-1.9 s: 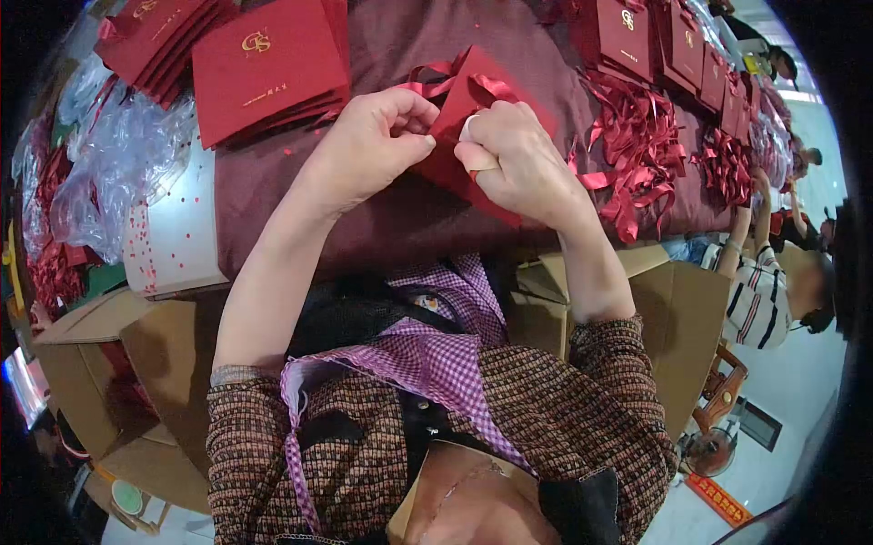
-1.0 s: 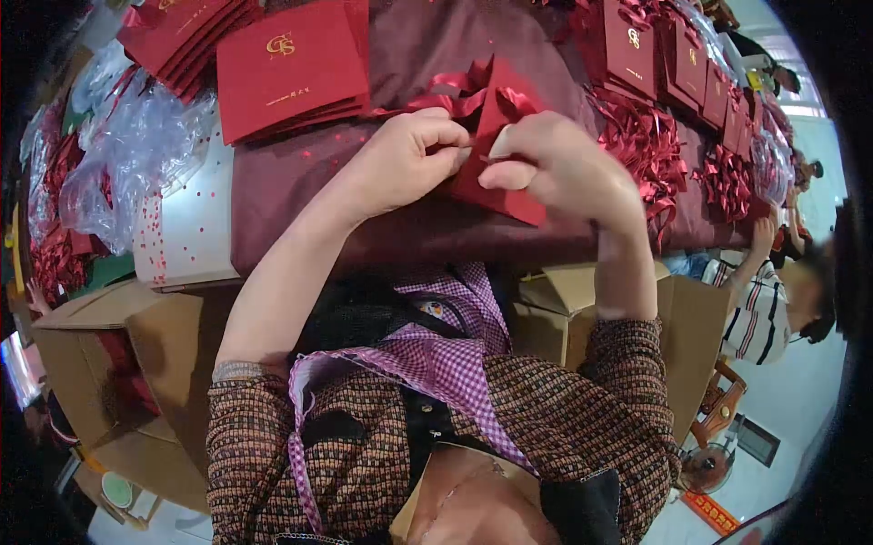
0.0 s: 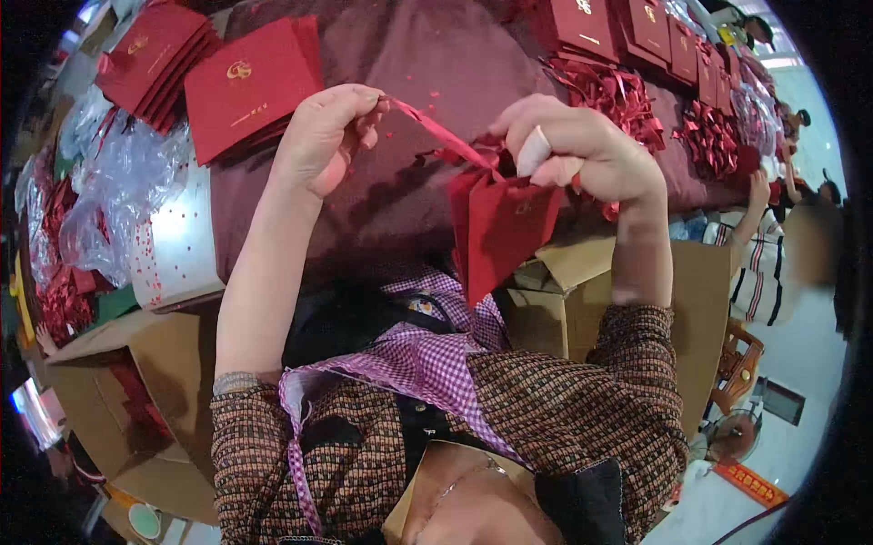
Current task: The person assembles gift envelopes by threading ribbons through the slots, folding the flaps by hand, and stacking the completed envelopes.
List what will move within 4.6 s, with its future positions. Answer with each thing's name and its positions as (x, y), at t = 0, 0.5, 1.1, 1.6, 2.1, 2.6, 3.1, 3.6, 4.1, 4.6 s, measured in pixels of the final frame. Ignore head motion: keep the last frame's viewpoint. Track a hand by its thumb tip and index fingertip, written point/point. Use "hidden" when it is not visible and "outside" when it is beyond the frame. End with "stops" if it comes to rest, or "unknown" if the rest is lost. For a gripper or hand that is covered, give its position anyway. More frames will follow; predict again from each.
red gift envelope with gold logo: (502, 229) (574, 203) outside (582, 6) (589, 2) (615, 13) stops
red satin ribbon: (443, 134) (468, 118) outside hidden hidden hidden hidden hidden hidden hidden
stack of red gift envelopes: (254, 90) (254, 90) (254, 90) (254, 90) (254, 90) (248, 85) (271, 88) (357, 22) (369, 105) (359, 56)
left hand: (367, 96)/(381, 97) (461, 136)/(464, 90) (376, 63)/(403, 67) (394, 94)/(411, 98) (290, 75)/(307, 63) (190, 111)/(182, 113) (240, 115)/(222, 109) (287, 54)/(312, 45) (269, 113)/(244, 85) (280, 93)/(259, 89)
right hand: (537, 184)/(537, 173) (497, 135)/(487, 103) (632, 60)/(622, 17) (590, 47)/(565, 10) (612, 26)/outside (308, 47)/(305, 44) (307, 54)/(307, 59) (405, 91)/(413, 56) (481, 160)/(490, 126) (552, 146)/(564, 137)

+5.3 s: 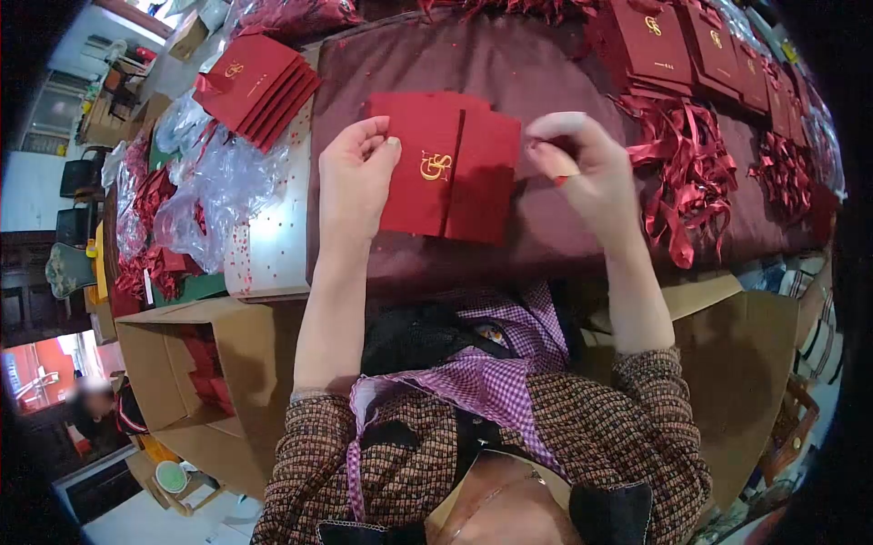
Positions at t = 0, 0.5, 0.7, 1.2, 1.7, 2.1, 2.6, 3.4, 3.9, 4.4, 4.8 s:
red gift envelope with gold logo: (447, 174) (458, 181) (462, 185) (467, 187) (473, 184) (477, 182) (471, 183) (484, 198) (506, 213) (496, 210) (501, 203)
red satin ribbon: (600, 157) (582, 162) (583, 163) (585, 172) (590, 179) (594, 186) (580, 183) (538, 173) (510, 167) (487, 147) (506, 146)
left hand: (396, 138)/(390, 121) (409, 150)/(405, 133) (413, 152)/(408, 132) (420, 153)/(417, 130) (422, 161)/(424, 135) (425, 152)/(421, 132) (426, 154)/(422, 134) (435, 156)/(447, 134) (450, 164)/(453, 156) (338, 135)/(344, 126) (446, 197)/(430, 185)
right hand: (539, 149)/(537, 134) (461, 147)/(470, 138) (458, 148)/(467, 143) (459, 141)/(470, 137) (467, 139)/(473, 132) (473, 136)/(474, 118) (460, 153)/(467, 145) (479, 150)/(495, 146) (494, 122)/(475, 114) (532, 124)/(518, 119) (502, 121)/(486, 112)

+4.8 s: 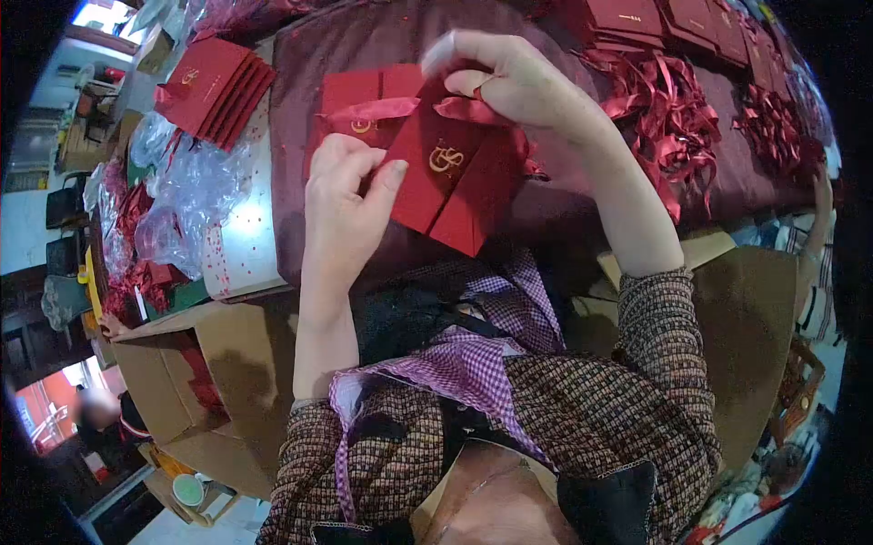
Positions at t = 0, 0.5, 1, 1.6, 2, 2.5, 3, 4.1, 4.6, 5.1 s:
red gift envelope with gold logo: (458, 169) (442, 159) (438, 121) (440, 126) (444, 129) (449, 133) (449, 120) (454, 182) (460, 240) (457, 234)
red satin ribbon: (457, 109) (442, 106) (460, 76) (418, 84) (427, 85) (426, 89) (421, 91) (369, 136) (392, 179) (363, 162)
left hand: (399, 170)/(382, 159) (374, 148)/(363, 147) (370, 133)/(365, 135) (378, 141)/(381, 128) (386, 151)/(390, 135) (388, 154)/(390, 138) (388, 156)/(397, 141) (405, 195)/(412, 184) (336, 137)/(351, 149) (406, 184)/(408, 155)
right hand: (450, 83)/(432, 76) (532, 147)/(536, 137) (577, 142)/(550, 99) (424, 159)/(427, 145) (425, 153)/(433, 149) (425, 154)/(434, 149) (430, 168)/(435, 159) (427, 180)/(399, 127) (459, 218)/(472, 198) (448, 136)/(438, 141)

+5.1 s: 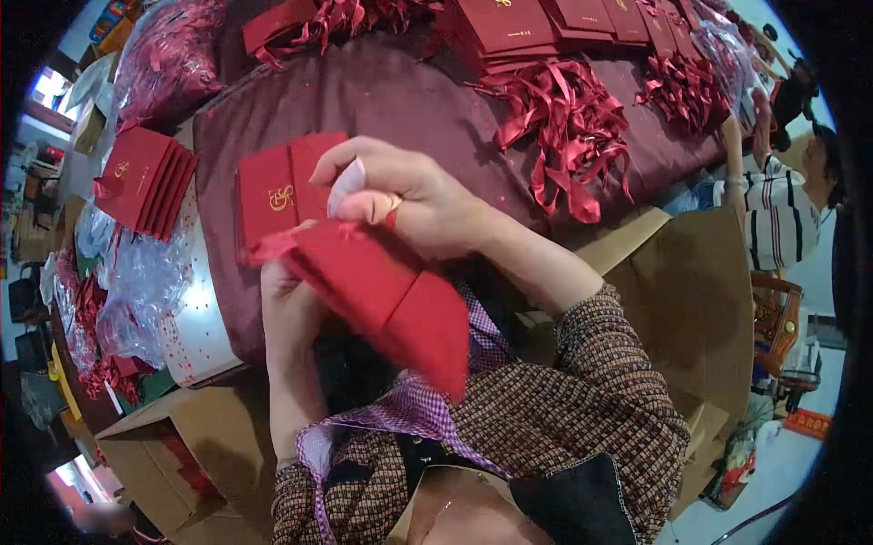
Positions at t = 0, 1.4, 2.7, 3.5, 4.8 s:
red gift envelope with gold logo: (375, 293) (342, 240) (346, 240) (354, 245) (363, 250)
red satin ribbon: (280, 245) (256, 217) (261, 215) (271, 211) (291, 197)
red satin ribbon: hidden (464, 147) (456, 144) (432, 147) (434, 147)
left hand: (323, 255)/(320, 228) (285, 233)/(289, 221) (298, 243)/(290, 213) (309, 242)/(295, 219) (316, 227)/(312, 208)
right hand: (344, 211)/(338, 215) (463, 158)/(437, 148) (347, 190)/(345, 179) (327, 212)/(331, 208) (344, 210)/(343, 208)

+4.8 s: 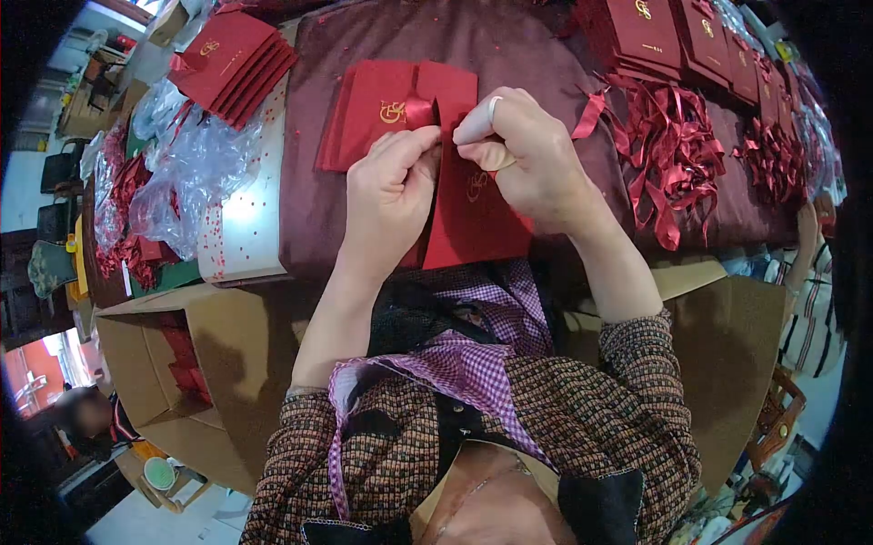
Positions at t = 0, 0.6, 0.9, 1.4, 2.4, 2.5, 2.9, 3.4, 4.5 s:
red gift envelope with gold logo: (477, 191) (483, 213) (496, 216) (491, 200) (450, 136) (449, 129) (447, 126) (453, 126) (462, 124)
red satin ribbon: (417, 112) (439, 126) (414, 245) (399, 238) (376, 227) (380, 219) (388, 221) (398, 223) hidden
red satin ribbon: (587, 117) (554, 146) (448, 137) (466, 134) (456, 97) (450, 92) (446, 85) (440, 88) (452, 89)
left hand: (431, 152)/(434, 132) (439, 159)/(446, 156) (335, 124)/(341, 116) (431, 188)/(420, 181) (390, 140)/(392, 141) (388, 143)/(393, 136) (398, 168)/(404, 139) (407, 166)/(412, 143) (416, 167)/(423, 150)
right hand: (473, 144)/(476, 141) (495, 133)/(468, 137) (520, 139)/(493, 142) (487, 113)/(460, 96) (588, 142)/(561, 123) (563, 160)/(536, 133) (495, 169)/(492, 148) (447, 165)/(448, 154) (455, 168)/(459, 156)

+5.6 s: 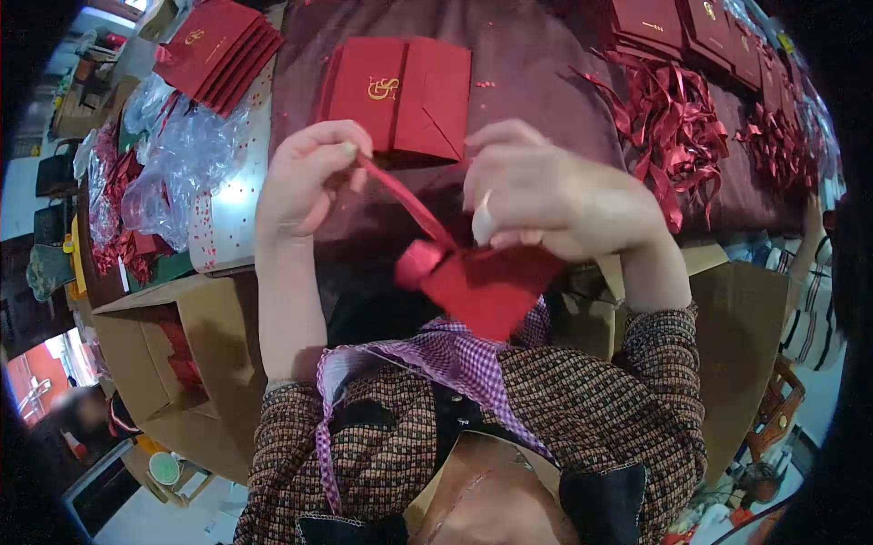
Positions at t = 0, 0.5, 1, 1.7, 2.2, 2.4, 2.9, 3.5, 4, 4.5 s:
red gift envelope with gold logo: (491, 279) (490, 190) (514, 138) outside outside outside stops
red satin ribbon: (417, 262) (392, 121) (372, 125) (569, 2) outside outside hidden hidden hidden hidden
red satin ribbon: (406, 202) (447, 107) (471, 78) outside outside outside hidden hidden hidden hidden
red gift envelope with gold logo: (401, 98) (401, 98) (401, 98) (401, 98) (401, 98) (401, 98) (393, 95) (418, 138) (429, 143) (426, 149)
left hand: (354, 146)/(365, 149) (407, 156)/(411, 101) (342, 120)/(363, 109) (303, 134)/(319, 128) (316, 84)/(300, 80) (341, 89)/(319, 82) (351, 93)/(336, 90) (360, 118)/(360, 113) (373, 123)/(373, 105) (377, 126)/(377, 109)
right hand: (503, 233)/(502, 238) (469, 125)/(460, 72) (585, 174)/(547, 144) (664, 36)/outside (668, 35)/outside (655, 22)/outside (559, 48)/(554, 38) (433, 130)/(428, 121) (421, 118)/(416, 106) (408, 110)/(415, 95)

